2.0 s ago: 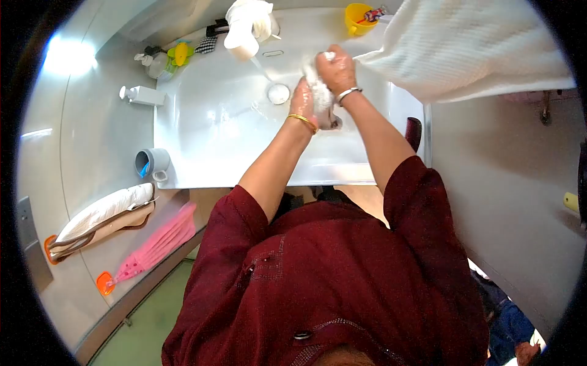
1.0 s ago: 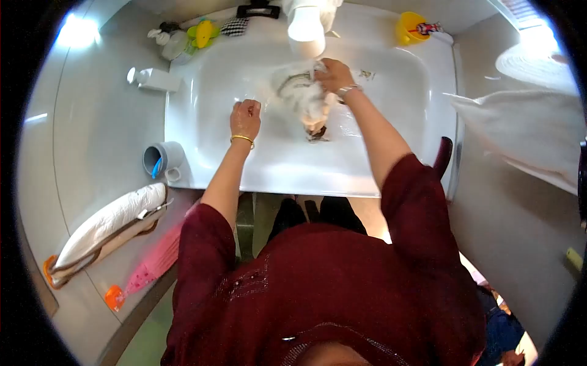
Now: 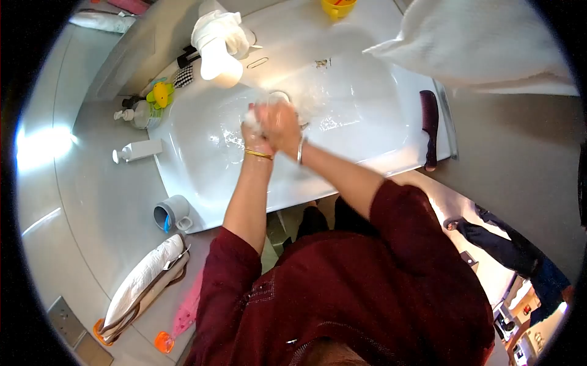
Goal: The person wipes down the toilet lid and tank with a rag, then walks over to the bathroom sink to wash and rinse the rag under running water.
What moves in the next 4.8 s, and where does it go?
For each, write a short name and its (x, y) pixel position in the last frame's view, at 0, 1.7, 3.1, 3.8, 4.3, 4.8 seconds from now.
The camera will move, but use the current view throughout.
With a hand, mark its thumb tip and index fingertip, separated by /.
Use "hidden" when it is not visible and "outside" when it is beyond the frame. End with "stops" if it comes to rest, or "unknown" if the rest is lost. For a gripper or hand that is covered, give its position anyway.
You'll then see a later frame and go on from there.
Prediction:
white rag with brown trim: (261, 115) (273, 125) (249, 96) (249, 100) (313, 103) (320, 104)
left hand: (255, 101)/(272, 92) (247, 101)/(272, 99) (252, 98)/(268, 90) (243, 100)/(256, 90) (302, 112)/(304, 110) (328, 136)/(299, 109)
right hand: (259, 115)/(263, 119) (253, 81)/(262, 75) (240, 92)/(245, 87) (256, 83)/(262, 81) (316, 61)/(305, 70) (322, 79)/(318, 69)

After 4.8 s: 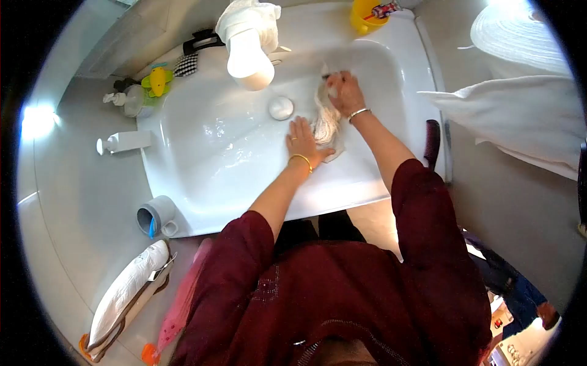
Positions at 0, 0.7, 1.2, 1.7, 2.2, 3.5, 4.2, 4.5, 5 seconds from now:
white rag with brown trim: (327, 117) (322, 122) (322, 112) (338, 121) (322, 120) (324, 112) (318, 115) (319, 122) (317, 109)
left hand: (330, 151)/(304, 119) (330, 136)/(309, 114) (331, 136)/(310, 112) (326, 151)/(313, 118) (332, 143)/(319, 120) (329, 146)/(303, 119) (329, 148)/(309, 119) (327, 144)/(310, 117) (331, 148)/(312, 117)
right hand: (332, 92)/(331, 81) (316, 101)/(321, 99) (319, 79)/(329, 72) (339, 90)/(342, 80) (315, 125)/(321, 116) (326, 84)/(332, 74) (311, 84)/(313, 84) (318, 102)/(320, 101) (316, 90)/(319, 88)

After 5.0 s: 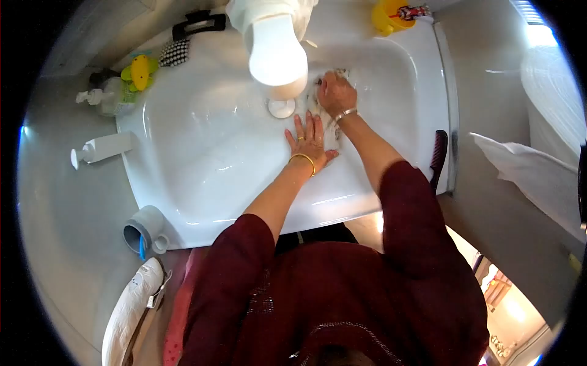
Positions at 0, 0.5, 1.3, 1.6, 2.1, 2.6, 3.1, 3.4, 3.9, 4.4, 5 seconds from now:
white rag with brown trim: (323, 110) (323, 110) (322, 125) (316, 135) (319, 123) (337, 126) (331, 134) (325, 123) (329, 120) (271, 141) (295, 120)
left hand: (336, 152)/(316, 117) (329, 155)/(317, 123) (321, 154)/(306, 125) (323, 155)/(306, 124) (323, 152)/(306, 123) (307, 151)/(306, 150) (328, 157)/(307, 128) (323, 154)/(307, 127) (321, 160)/(310, 137) (247, 135)/(245, 133) (288, 140)/(279, 129)
right hand: (323, 88)/(327, 86) (328, 86)/(340, 71) (316, 108)/(314, 101) (318, 142)/(314, 130) (309, 92)/(314, 85) (378, 77)/(367, 88) (330, 103)/(338, 97) (322, 81)/(326, 77) (328, 89)/(333, 83) (299, 123)/(287, 105) (297, 130)/(299, 121)

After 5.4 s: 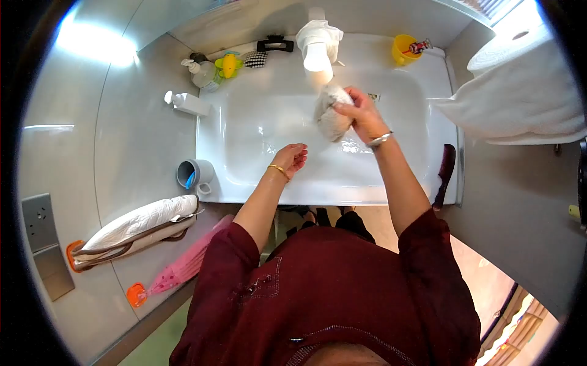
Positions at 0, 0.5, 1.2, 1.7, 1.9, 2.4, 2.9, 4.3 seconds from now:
white rag with brown trim: (333, 112) (370, 117) (387, 110) (382, 115) (380, 116) (380, 118) (379, 117) (326, 115)
left hand: (302, 146)/(304, 147) (314, 131)/(306, 122) (323, 120)/(329, 106) (321, 119)/(329, 108) (326, 119)/(329, 107) (330, 119)/(328, 106) (329, 119)/(322, 108) (271, 143)/(269, 124)
right hand: (339, 104)/(336, 94) (394, 103)/(401, 100) (400, 110)/(406, 107) (392, 125)/(397, 121) (391, 128)/(395, 124) (390, 128)/(394, 124) (388, 129)/(392, 125) (354, 154)/(361, 142)

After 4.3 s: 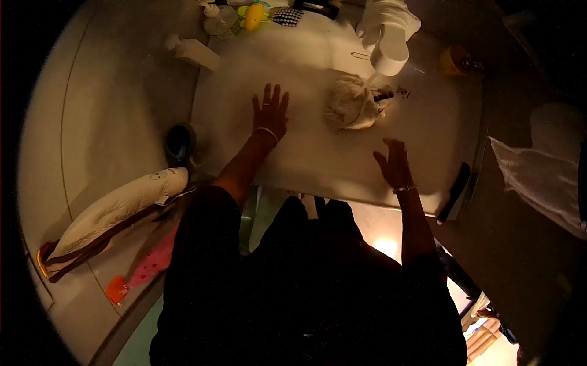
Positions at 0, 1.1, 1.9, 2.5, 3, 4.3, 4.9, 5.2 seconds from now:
white rag with brown trim: (356, 101) (360, 100) (388, 107) stops
left hand: (285, 117)/(287, 94) (319, 97)/(317, 101) (274, 89)/(288, 75) (282, 128)/(294, 113) (270, 159)/(274, 147) (239, 194)/(236, 190) (248, 184)/(250, 182) (242, 207)/(244, 205)
right hand: (377, 152)/(387, 140) (361, 107)/(369, 97) (417, 138)/(423, 128) (417, 176)/(419, 175) (418, 170)/(420, 169) (422, 202)/(423, 197) (349, 271)/(350, 269) (339, 276)/(338, 277)

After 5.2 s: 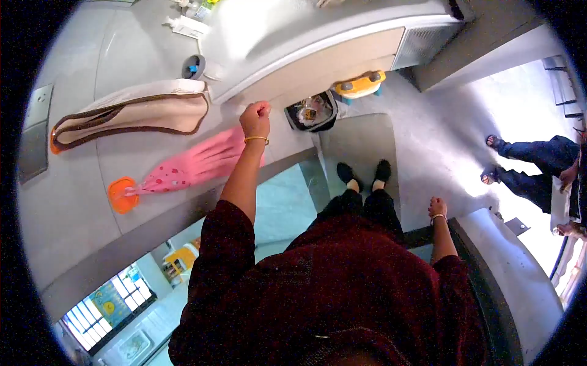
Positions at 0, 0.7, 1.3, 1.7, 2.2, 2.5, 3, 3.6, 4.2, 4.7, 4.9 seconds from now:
left hand: (264, 108)/(266, 104) (309, 104)/(311, 105) (308, 111)/(309, 106) (310, 115)/(302, 110) (307, 115)/(300, 111) (281, 108)/(282, 111) (272, 95)/(275, 94) (273, 96)/(278, 97) (268, 99)/(274, 95) (271, 101)/(271, 98) (267, 97)/(267, 93)
right hand: (432, 197)/(431, 200) (405, 247)/(406, 251) (394, 241)/(393, 241) (394, 241)/(396, 240) (396, 232)/(395, 231) (397, 218)/(398, 215) (424, 210)/(423, 207) (391, 168)/(390, 166) (350, 135)/(351, 135) (380, 170)/(382, 170) (408, 205)/(410, 205)

